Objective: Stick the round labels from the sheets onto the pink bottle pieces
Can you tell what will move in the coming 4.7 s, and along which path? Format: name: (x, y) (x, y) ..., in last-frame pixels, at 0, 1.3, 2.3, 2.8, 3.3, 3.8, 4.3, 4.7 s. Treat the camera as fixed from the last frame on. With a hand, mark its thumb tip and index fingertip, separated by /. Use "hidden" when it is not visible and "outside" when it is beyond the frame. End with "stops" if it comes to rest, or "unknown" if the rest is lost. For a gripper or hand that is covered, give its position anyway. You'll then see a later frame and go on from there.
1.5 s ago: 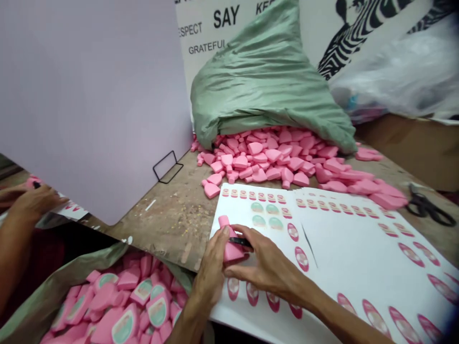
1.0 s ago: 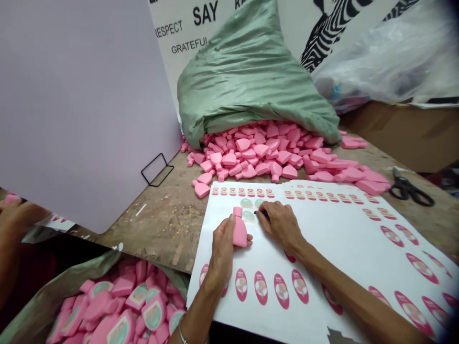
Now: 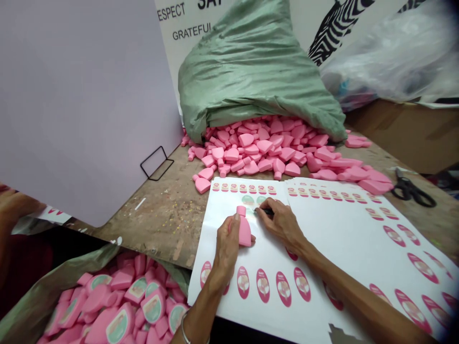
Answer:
pink bottle piece: (244, 227) (239, 228) (188, 282) hidden hidden hidden hidden hidden
pink bottle piece: (202, 184) (202, 184) (202, 184) (194, 192) (212, 193) (239, 194) (256, 221) (253, 218)
small black blade tool: (266, 211) (268, 228) (256, 192) (203, 182) (275, 194) (283, 201) (281, 218) (283, 221)
round green label: (252, 213) (240, 231) (189, 285) hidden hidden hidden hidden hidden
left hand: (240, 212)/(246, 224) (220, 213)/(244, 214) (199, 284)/(205, 268) (147, 264)/(153, 259) unknown
right hand: (259, 208)/(262, 211) (249, 224)/(245, 220) (241, 196)/(243, 189) (199, 189)/(206, 184) (266, 193)/(266, 193) (279, 198)/(278, 202) (278, 216)/(277, 218) (276, 219)/(277, 221)

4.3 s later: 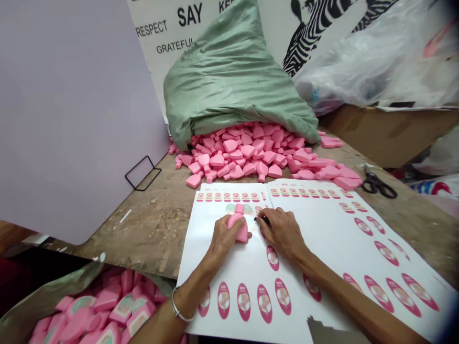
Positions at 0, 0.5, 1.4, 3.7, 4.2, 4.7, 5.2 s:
pink bottle piece: hidden hidden hidden (225, 212) (239, 213) (211, 227) (206, 215)
small black blade tool: (263, 220) (265, 222) (269, 227) hidden (276, 198) (289, 223) (289, 226)
white label sheet: (235, 254) (235, 254) (235, 254) (235, 254) (250, 233) (255, 246) (237, 250)
round green label: (252, 225) (252, 225) (240, 226) hidden hidden hidden hidden
left hand: (246, 215)/(244, 220) (244, 213)/(242, 217) (224, 208)/(246, 214) (226, 217)/(228, 216) (247, 205)/(241, 211) (217, 221)/(214, 229) (214, 212)/(212, 217)
right hand: (259, 219)/(260, 220) (258, 222)/(260, 223) (250, 223)/(247, 218) unknown

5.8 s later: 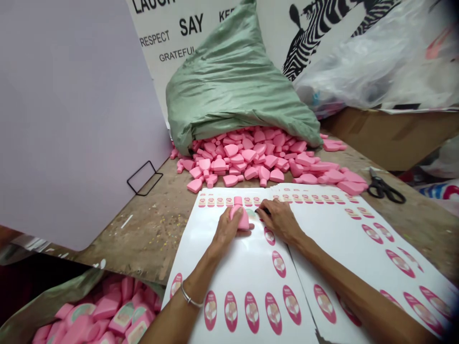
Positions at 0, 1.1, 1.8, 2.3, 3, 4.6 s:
small black blade tool: (263, 211) (263, 211) (272, 208) (258, 214) (256, 213) (337, 281)
round green label: (253, 215) (253, 215) (252, 208) (236, 214) (234, 214) hidden
left hand: (244, 207)/(244, 210) (240, 206)/(242, 210) (233, 202)/(239, 208) (224, 201)/(242, 209) (225, 200)/(242, 210) outside
right hand: (258, 210)/(260, 214) (258, 209)/(261, 213) (259, 204)/(267, 207) (244, 210)/(242, 208) (243, 209)/(241, 209) (316, 278)/(305, 271)

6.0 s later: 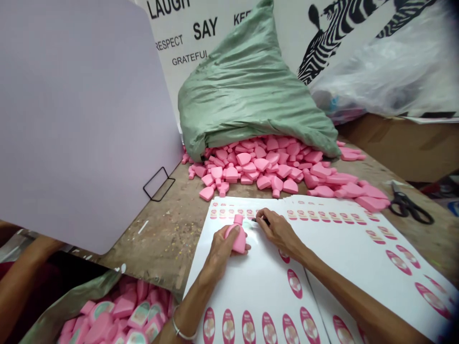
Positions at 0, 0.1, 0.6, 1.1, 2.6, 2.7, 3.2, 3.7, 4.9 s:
pink bottle piece: (237, 236) (239, 233) (238, 231) (239, 230) (236, 230) (235, 230) (177, 279) hidden hidden
pink bottle piece: hidden hidden hidden hidden hidden hidden hidden (259, 220) (225, 274)
small black blade tool: (261, 220) (260, 219) (258, 227) (258, 223) (259, 229) (263, 220) (282, 192) (278, 212) (440, 268)
white label sheet: (248, 272) (248, 272) (248, 272) (248, 272) (248, 272) (248, 272) (248, 272) (248, 272) (345, 268)
round green label: (247, 226) (247, 226) (247, 226) (247, 226) (240, 233) (239, 232) (176, 289) hidden hidden
left hand: (239, 224)/(243, 231) (243, 222)/(243, 227) (242, 220)/(243, 225) (239, 221)/(243, 224) (244, 231)/(243, 223) (246, 234)/(243, 224) (202, 260)/(198, 255) unknown
right hand: (260, 216)/(259, 219) (257, 219)/(258, 222) (256, 225)/(257, 229) (254, 223)/(258, 225) (247, 226)/(248, 221) (246, 225)/(250, 214) (270, 193)/(280, 194) (275, 220)/(272, 214) (408, 255)/(419, 261)

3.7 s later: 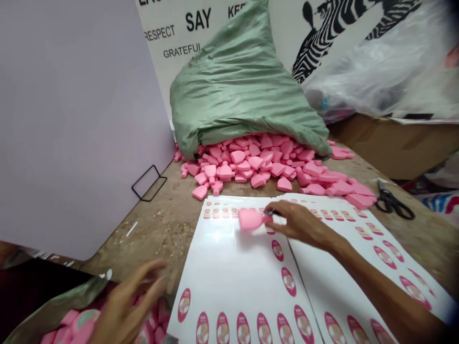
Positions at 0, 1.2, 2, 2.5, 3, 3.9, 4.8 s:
pink bottle piece: (253, 220) (217, 278) (249, 295) (254, 296) (254, 296) hidden (254, 294)
small black blade tool: (273, 212) (426, 264) (287, 279) (288, 291) (287, 288) (306, 297) (284, 302)
white label sheet: (240, 269) (338, 267) (348, 268) stops
round green label: hidden (267, 287) (267, 287) (267, 287) (267, 287) (275, 290) (255, 300)
right hand: (269, 220)/(266, 214) (396, 252)/(406, 257) (281, 278)/(280, 278) (282, 287)/(282, 290) (280, 285)/(284, 289) (283, 286)/(285, 284) (265, 294)/(264, 284)

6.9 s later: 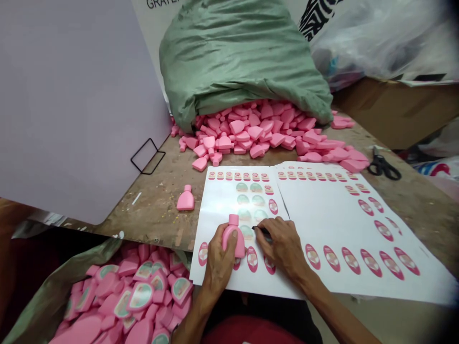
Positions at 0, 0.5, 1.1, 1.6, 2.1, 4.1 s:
pink bottle piece: (234, 238) (231, 236) (235, 236) (239, 238) (179, 214) (171, 210)
pink bottle piece: hidden hidden hidden hidden (257, 148) (235, 219)
small black blade tool: (263, 231) (282, 230) (266, 238) (260, 222) (268, 149) (269, 216)
round green label: (246, 232) (254, 227) (237, 238) (243, 241) hidden hidden
left hand: (235, 230)/(236, 229) (225, 230)/(230, 226) (218, 227)/(229, 222) (252, 246)/(247, 228) (185, 207)/(184, 207) (224, 208)/(239, 211)
right hand: (259, 228)/(260, 233) (262, 225)/(269, 232) (246, 234)/(244, 231) (240, 235)/(245, 209) (259, 149)/(264, 154) (253, 212)/(252, 206)

